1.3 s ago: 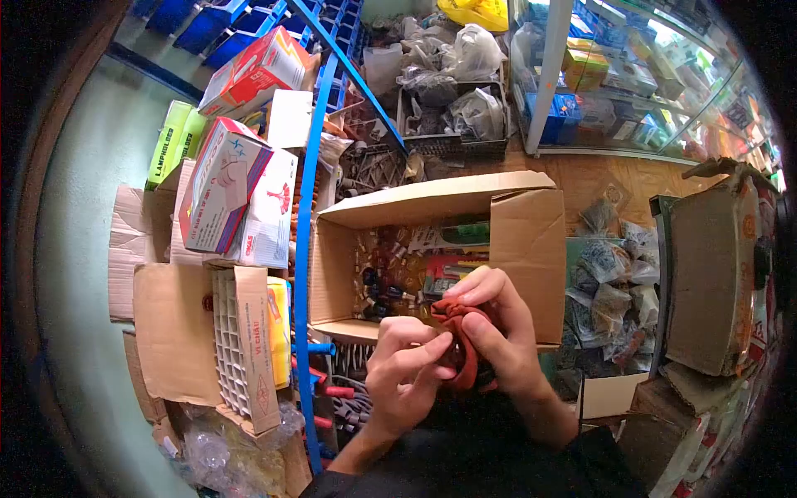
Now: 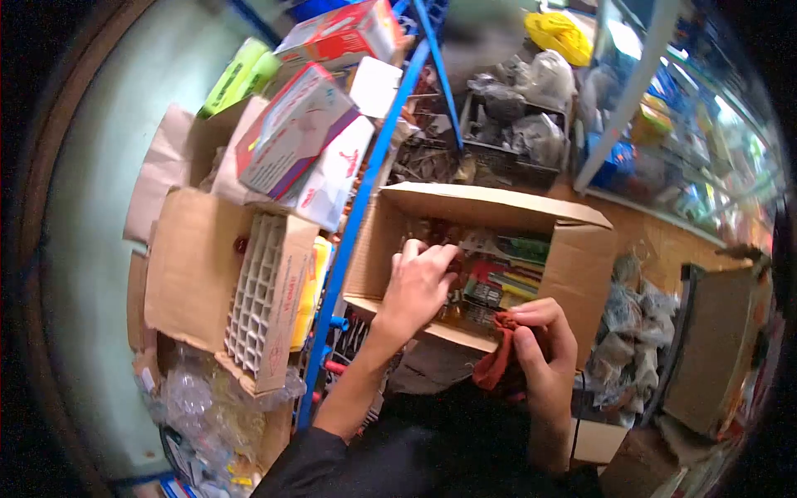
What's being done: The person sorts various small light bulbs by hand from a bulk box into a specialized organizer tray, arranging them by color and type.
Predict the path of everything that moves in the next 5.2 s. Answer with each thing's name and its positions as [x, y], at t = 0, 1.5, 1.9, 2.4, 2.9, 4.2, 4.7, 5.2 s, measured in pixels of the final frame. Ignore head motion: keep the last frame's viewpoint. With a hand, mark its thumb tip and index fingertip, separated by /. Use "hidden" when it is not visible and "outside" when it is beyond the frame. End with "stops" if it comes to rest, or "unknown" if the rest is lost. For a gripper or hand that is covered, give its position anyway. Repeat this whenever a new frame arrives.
red-orange cloth: [501, 355] [503, 355] [492, 357] [490, 368] [503, 374] [432, 377] [441, 369] [475, 344]
small red bulb: [240, 245] [261, 340] [450, 337] [462, 355] [487, 369] [429, 351] [432, 340] [455, 340]
left hand: [453, 275]/[454, 252] [263, 350]/[240, 319] [450, 347]/[450, 315] [460, 363]/[460, 335] [482, 385]/[489, 356] [432, 366]/[419, 331] [432, 357]/[428, 318] [453, 351]/[461, 317]
right hand: [515, 331]/[515, 321] [509, 336]/[511, 326] [502, 340]/[503, 328] [501, 349]/[503, 337] [518, 349]/[519, 341] [445, 340]/[446, 331] [448, 344]/[460, 334] [472, 330]/[494, 317]

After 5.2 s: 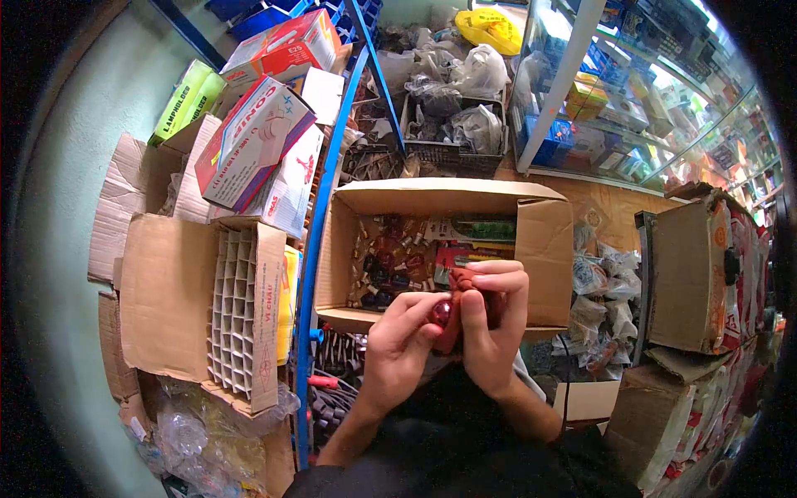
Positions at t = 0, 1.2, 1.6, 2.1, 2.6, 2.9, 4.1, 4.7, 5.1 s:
red-orange cloth: [461, 309] [438, 317] [448, 307] [475, 311] [458, 311] [472, 302] [445, 310] [453, 318] [471, 305]
small red bulb: [441, 311] [408, 287] [420, 295] [445, 303] [428, 289] [442, 301] [421, 285] [421, 292] [444, 319]
left hand: [442, 321]/[441, 289] [406, 294]/[402, 263] [417, 300]/[419, 265] [434, 310]/[446, 278] [428, 302]/[414, 268] [429, 307]/[428, 274] [409, 300]/[428, 260] [398, 295]/[449, 272] [454, 333]/[443, 288]
right hand: [455, 297]/[473, 281] [409, 321]/[426, 302] [422, 314]/[443, 295] [450, 316]/[476, 285] [443, 319]/[463, 287] [449, 307]/[471, 279] [429, 321]/[449, 294] [435, 326]/[455, 296] [452, 311]/[460, 278]

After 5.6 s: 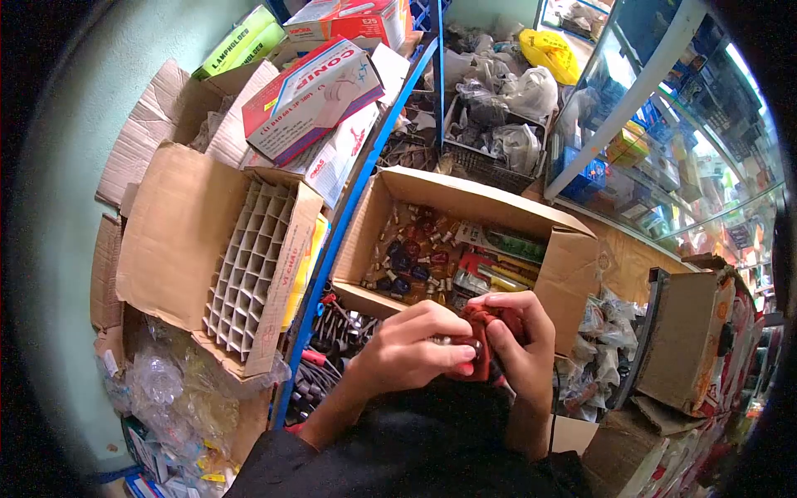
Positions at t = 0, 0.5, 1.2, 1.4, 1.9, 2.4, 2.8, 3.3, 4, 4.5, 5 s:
red-orange cloth: [488, 336] [561, 347] [732, 374] [732, 400] [724, 395] [713, 388] stops
open cardboard box of bulbs: [461, 255] [461, 255] [461, 255] [466, 256] [463, 259] [477, 266] [501, 283] [483, 280] [492, 287] [491, 275] [477, 269]
small red bulb: [458, 347] [454, 249] hidden hidden hidden hidden hidden hidden hidden hidden hidden
left hand: [471, 369]/[470, 350] [453, 259]/[456, 238] [434, 313]/[444, 294] [438, 335]/[446, 314] [420, 329]/[435, 316] [449, 353]/[457, 350] [470, 379]/[478, 374] [463, 386]/[474, 379] [470, 377]/[484, 369] [467, 346]/[484, 338] [413, 271]/[434, 254]
right hand: [486, 320]/[488, 300] [595, 308]/[577, 287] [727, 403]/[750, 334] [726, 421]/[753, 354] [602, 311]/[620, 274] [561, 309]/[603, 278] [586, 333]/[608, 317] [581, 326]/[601, 301] [594, 327]/[614, 309] [585, 312]/[603, 292] [486, 287]/[484, 260]

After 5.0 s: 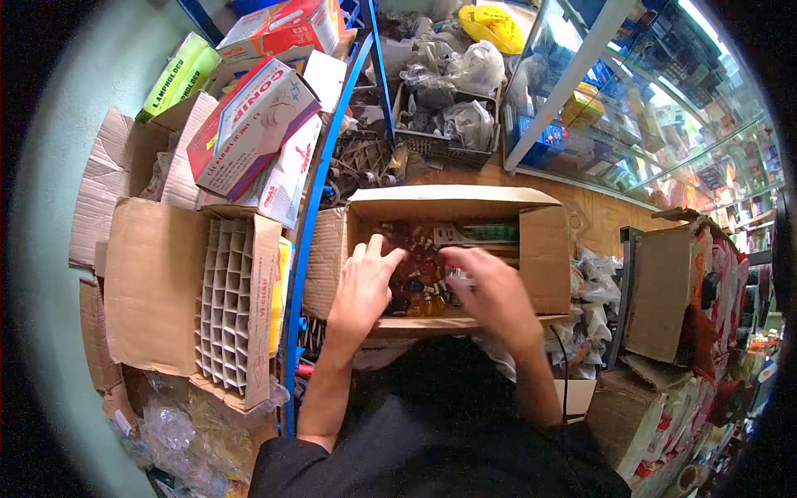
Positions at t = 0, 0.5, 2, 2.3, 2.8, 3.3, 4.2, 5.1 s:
small red bulb: hidden hidden hidden hidden hidden hidden [457, 253] [247, 324]
left hand: [382, 274]/[399, 253] [407, 274]/[404, 249] [230, 403]/[216, 393] [232, 397]/[220, 392] [377, 309]/[375, 292] [399, 247]/[406, 232] [390, 246]/[398, 233] [216, 386]/[192, 368]
right hand: [454, 279]/[447, 254] [438, 271]/[443, 259] [251, 398]/[221, 381] [263, 390]/[213, 364] [429, 281]/[422, 258] [426, 268]/[423, 251] [451, 256]/[466, 245] [245, 352]/[224, 321]

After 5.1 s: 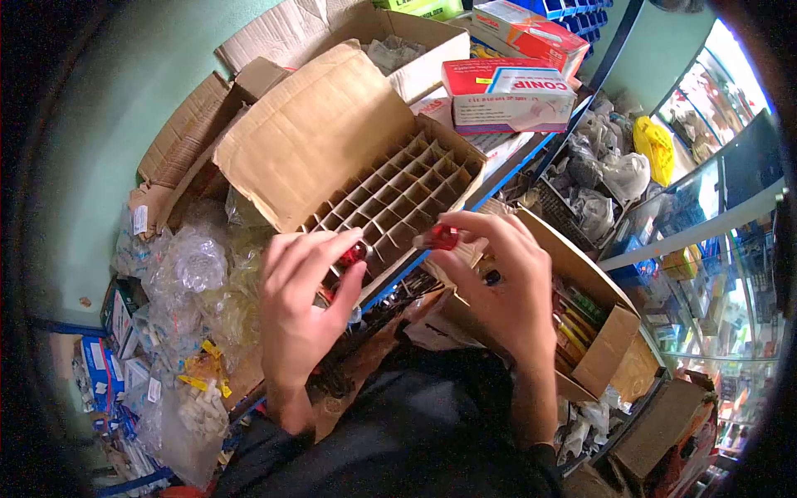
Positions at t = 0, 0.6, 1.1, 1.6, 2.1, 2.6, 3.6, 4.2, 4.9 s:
small red bulb: [351, 254] hidden hidden [372, 263] stops
small red bulb: [442, 237] [387, 249] stops
small red bulb: hidden hidden hidden hidden [531, 259] [605, 257] hidden [408, 235] [408, 235]
left hand: [353, 265]/[354, 231] [371, 273]/[367, 245] [362, 256]/[373, 236] [495, 323]/[516, 309] [479, 326]/[497, 315] [475, 327]/[490, 318] [449, 348]/[464, 337] [520, 269]/[531, 257] [492, 289]/[506, 272]
right hand: [440, 257]/[451, 219] [385, 262]/[386, 231] [396, 271]/[394, 222] [541, 278]/[542, 275] [537, 268]/[541, 272] [609, 263]/[612, 250] [414, 254]/[407, 220] [543, 302]/[541, 292] [531, 298]/[532, 282]

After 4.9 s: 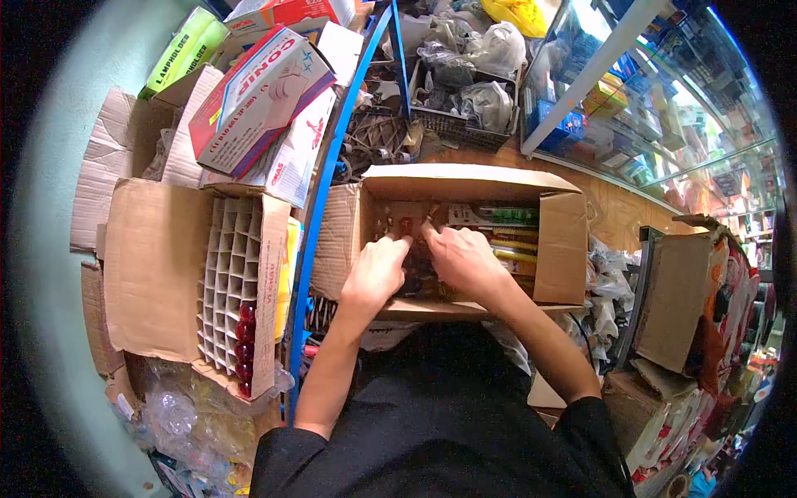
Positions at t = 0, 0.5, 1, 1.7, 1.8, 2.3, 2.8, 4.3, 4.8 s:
small blue bulb: hidden [386, 313] [212, 385] [223, 383] [225, 383] [232, 382] stops
small blue bulb: hidden hidden [235, 339] [232, 368] stops
small blue bulb: hidden hidden hidden hidden hidden hidden hidden [232, 346] [230, 329]
left hand: [399, 268]/[403, 242] [396, 327]/[385, 295] [220, 384]/[193, 374] [234, 390]/[208, 376] [222, 390]/[200, 381] [363, 360]/[355, 339] [394, 257]/[397, 245] [203, 388]/[193, 380] [395, 305]/[400, 286]
right hand: [440, 254]/[432, 238] [434, 274]/[429, 255] [226, 369]/[195, 345] [229, 385]/[208, 368] [224, 387]/[201, 368] [435, 239]/[432, 228] [420, 287]/[435, 273] [234, 351]/[206, 333] [441, 276]/[430, 259]

